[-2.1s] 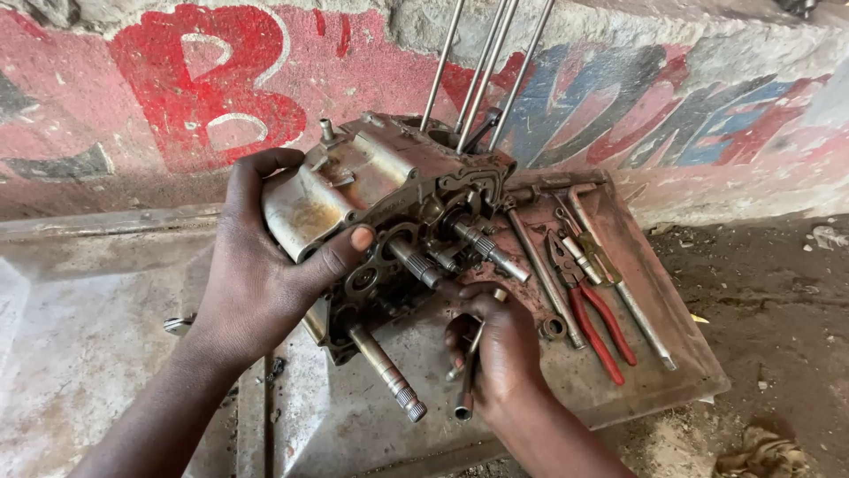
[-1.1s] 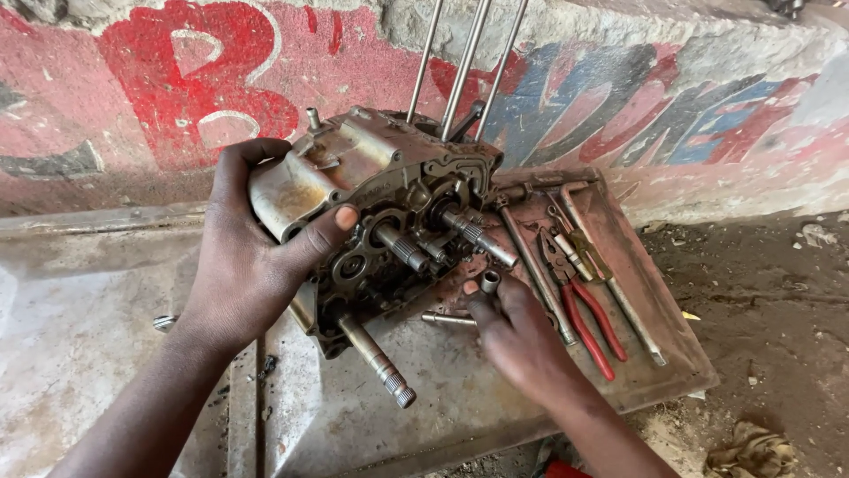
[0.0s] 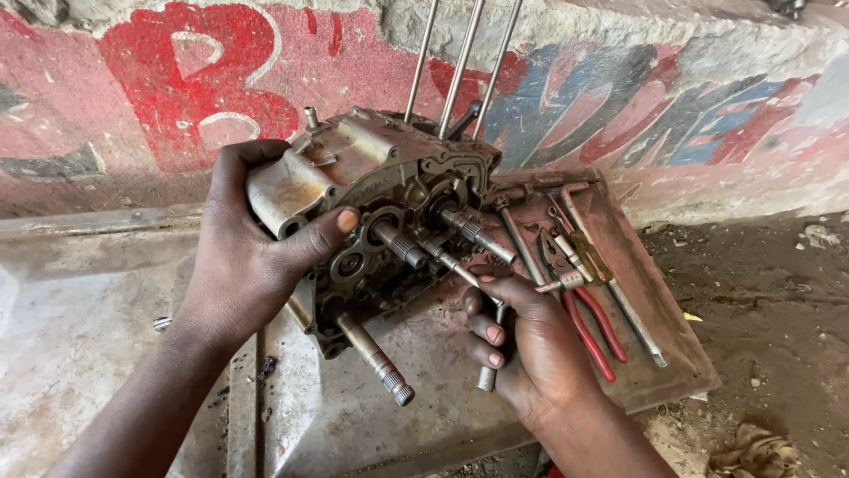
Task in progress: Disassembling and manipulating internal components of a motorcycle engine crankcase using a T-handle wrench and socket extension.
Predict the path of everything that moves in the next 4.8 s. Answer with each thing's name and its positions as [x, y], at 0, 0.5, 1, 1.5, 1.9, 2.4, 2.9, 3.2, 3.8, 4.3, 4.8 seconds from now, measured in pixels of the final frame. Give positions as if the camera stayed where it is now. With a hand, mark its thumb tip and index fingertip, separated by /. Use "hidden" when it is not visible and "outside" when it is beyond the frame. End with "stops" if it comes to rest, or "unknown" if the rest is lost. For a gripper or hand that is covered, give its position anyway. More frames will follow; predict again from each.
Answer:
three-way Y-shaped socket wrench: [504, 303] [502, 307] [496, 315] [503, 308] [509, 305] [503, 304] [499, 309] [497, 311] [493, 317] [496, 310] [499, 308]
left hand: [347, 219]/[285, 158] [354, 242]/[291, 165] [352, 238]/[288, 166] [353, 233]/[289, 165] [351, 235]/[287, 167] [351, 233]/[289, 164] [352, 239]/[292, 176] [349, 242]/[289, 178] [343, 233]/[288, 174] [342, 227]/[284, 167] [344, 231]/[287, 164]
right hand: [484, 286]/[481, 273] [462, 288]/[462, 275] [451, 284]/[453, 285] [471, 290]/[464, 279] [483, 287]/[478, 282] [474, 285]/[474, 278] [463, 286]/[461, 283] [460, 286]/[457, 282] [450, 287]/[446, 288] [458, 282]/[457, 270] [472, 277]/[461, 269]

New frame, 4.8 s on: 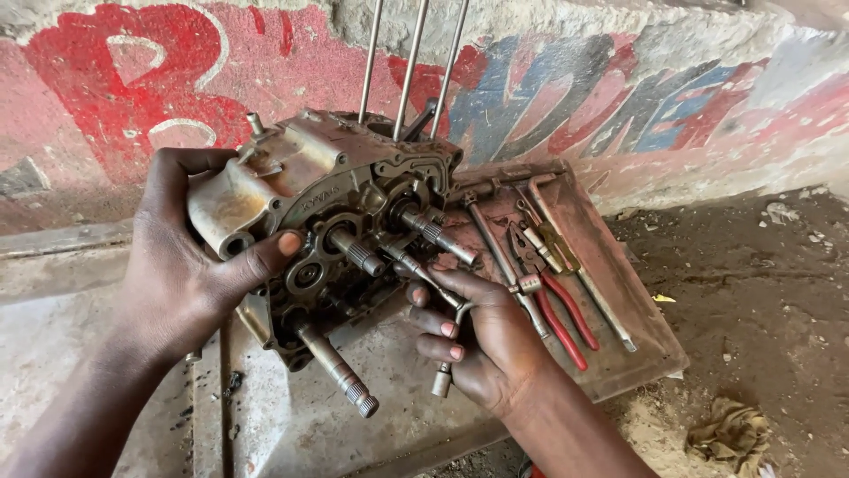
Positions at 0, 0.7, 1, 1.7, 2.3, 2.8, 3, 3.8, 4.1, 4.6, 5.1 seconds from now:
three-way Y-shaped socket wrench: [464, 307] [465, 301] [456, 306] [457, 302] [461, 298] [467, 299] [462, 302] [452, 316] [447, 314] [509, 263] [504, 268]
left hand: [293, 239]/[228, 171] [287, 244]/[225, 185] [281, 244]/[225, 184] [281, 232]/[217, 172] [280, 233]/[217, 173] [282, 242]/[219, 173] [280, 239]/[217, 171] [283, 256]/[224, 193] [277, 246]/[219, 185] [291, 253]/[233, 190] [295, 260]/[240, 193]
right hand: [436, 277]/[424, 269] [415, 278]/[415, 271] [414, 287]/[410, 276] [428, 277]/[401, 274] [415, 268]/[396, 268] [427, 271]/[415, 259] [422, 274]/[406, 266] [414, 296]/[406, 286] [421, 302]/[408, 289] [477, 246]/[470, 251] [472, 244]/[470, 237]

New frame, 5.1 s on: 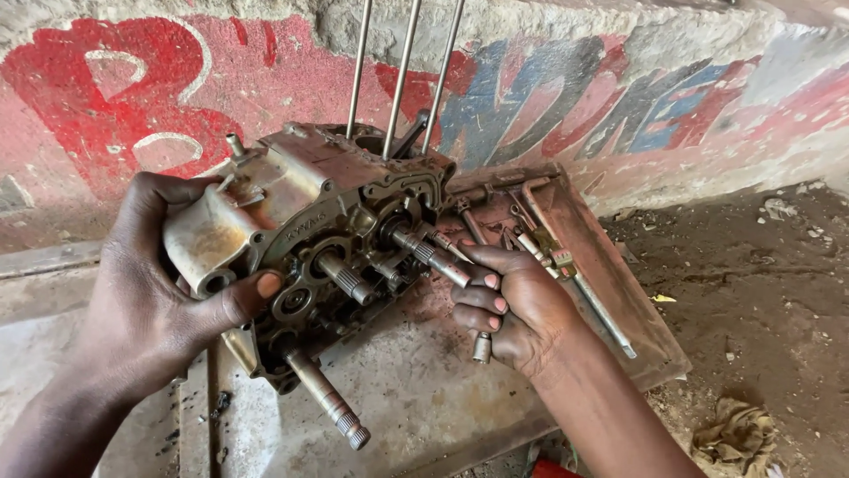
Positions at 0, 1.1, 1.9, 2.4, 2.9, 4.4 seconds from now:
three-way Y-shaped socket wrench: [496, 276] [485, 283] [487, 301] [483, 301] [469, 308] [453, 316]
left hand: [276, 278]/[217, 210] [264, 284]/[207, 212] [261, 264]/[200, 196] [259, 263]/[200, 199] [258, 260]/[197, 200] [266, 269]/[201, 208]
right hand: [463, 252]/[461, 246] [454, 270]/[431, 242] [448, 287]/[430, 279] [450, 290]/[453, 289] [448, 288]/[445, 296] [403, 294]/[399, 293]

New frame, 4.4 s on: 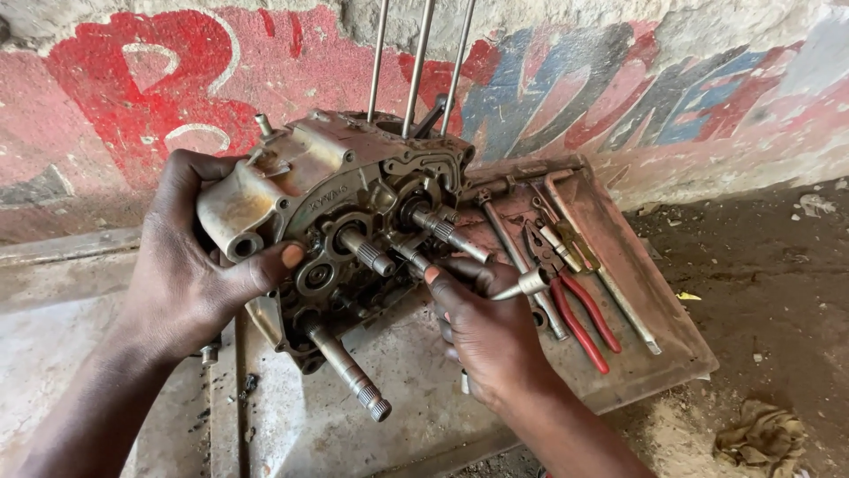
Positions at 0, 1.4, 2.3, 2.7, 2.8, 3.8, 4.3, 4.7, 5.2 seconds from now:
three-way Y-shaped socket wrench: [478, 301] [447, 326] stops
left hand: [296, 251]/[234, 191] [293, 244]/[233, 186] [294, 243]/[234, 185] [295, 241]/[235, 184] [295, 241]/[236, 185] [289, 230]/[233, 180] [288, 228]/[233, 180] [290, 231]/[233, 181] [293, 232]/[212, 135]
right hand: [426, 281]/[422, 279] [438, 320]/[433, 316] [424, 272]/[452, 220] [439, 269]/[451, 244] [446, 271]/[455, 233] [440, 283]/[433, 259] [437, 288]/[435, 254] [431, 279]/[448, 231] [434, 318]/[449, 311]

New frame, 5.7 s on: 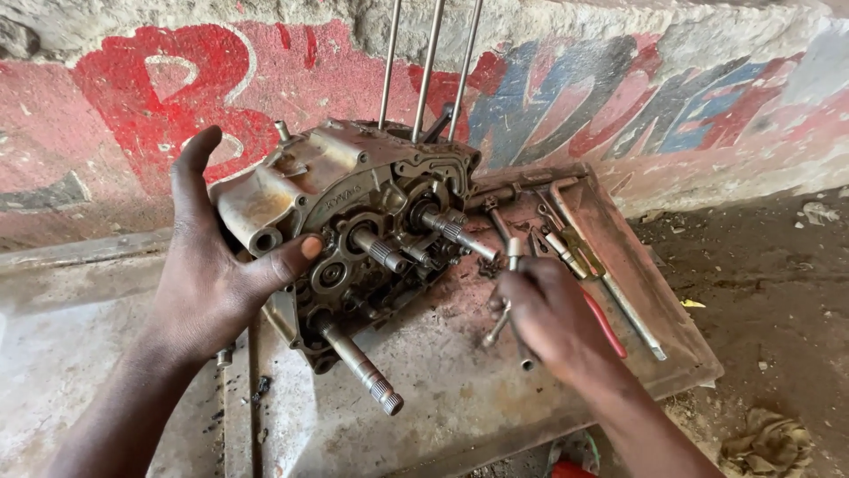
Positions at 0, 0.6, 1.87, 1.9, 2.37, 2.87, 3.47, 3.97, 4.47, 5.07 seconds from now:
metal engine crankcase with long studs: [346, 223] [353, 234] [328, 249] [330, 250] [369, 245] [357, 239] [357, 211] [353, 229] [352, 235] [345, 226]
three-way Y-shaped socket wrench: [512, 305] [529, 334] [588, 286] [586, 298] [480, 364] [476, 356] [525, 299] [536, 302] [546, 331] [505, 333]
left hand: [312, 243]/[225, 138] [186, 182]/[205, 126] [297, 43]/[310, 68] [287, 45]/[300, 68] [259, 67]/[282, 77] [263, 56]/[261, 46] [262, 75]/[267, 133] [244, 195]/[184, 203] [276, 309]/[235, 174] [277, 255]/[230, 178]
right hand: [502, 282]/[500, 311] [487, 286]/[476, 292] [539, 223]/[546, 238] [541, 223]/[550, 249] [387, 365]/[492, 223] [408, 321]/[495, 223] [479, 253]/[490, 232] [505, 243]/[501, 220] [507, 273]/[516, 211] [486, 286]/[489, 204]

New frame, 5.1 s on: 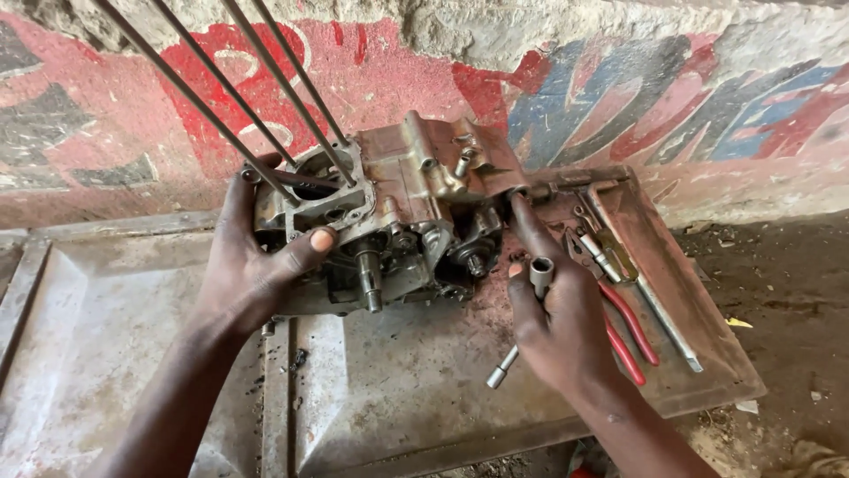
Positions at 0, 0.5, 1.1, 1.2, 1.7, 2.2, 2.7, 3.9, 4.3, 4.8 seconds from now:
three-way Y-shaped socket wrench: [533, 321] [508, 306] [487, 319] [478, 319] [487, 291] [490, 262] [531, 274] [478, 258] [470, 252] [478, 261]
left hand: [325, 232]/[286, 161] [330, 204]/[287, 162] [293, 193]/[288, 157] [294, 193]/[287, 157] [298, 189]/[294, 171] [309, 187]/[296, 193] [323, 195]/[303, 199] [315, 193]/[295, 196] [314, 193]/[294, 201] [315, 194]/[294, 207]
right hand: [517, 278]/[525, 197] [494, 265]/[506, 176] [458, 315]/[461, 316] [460, 317]/[450, 314] [485, 269]/[478, 276] [495, 248]/[498, 254] [529, 232]/[501, 238] [463, 251]/[455, 258] [456, 270]/[458, 244] [486, 282]/[487, 241]

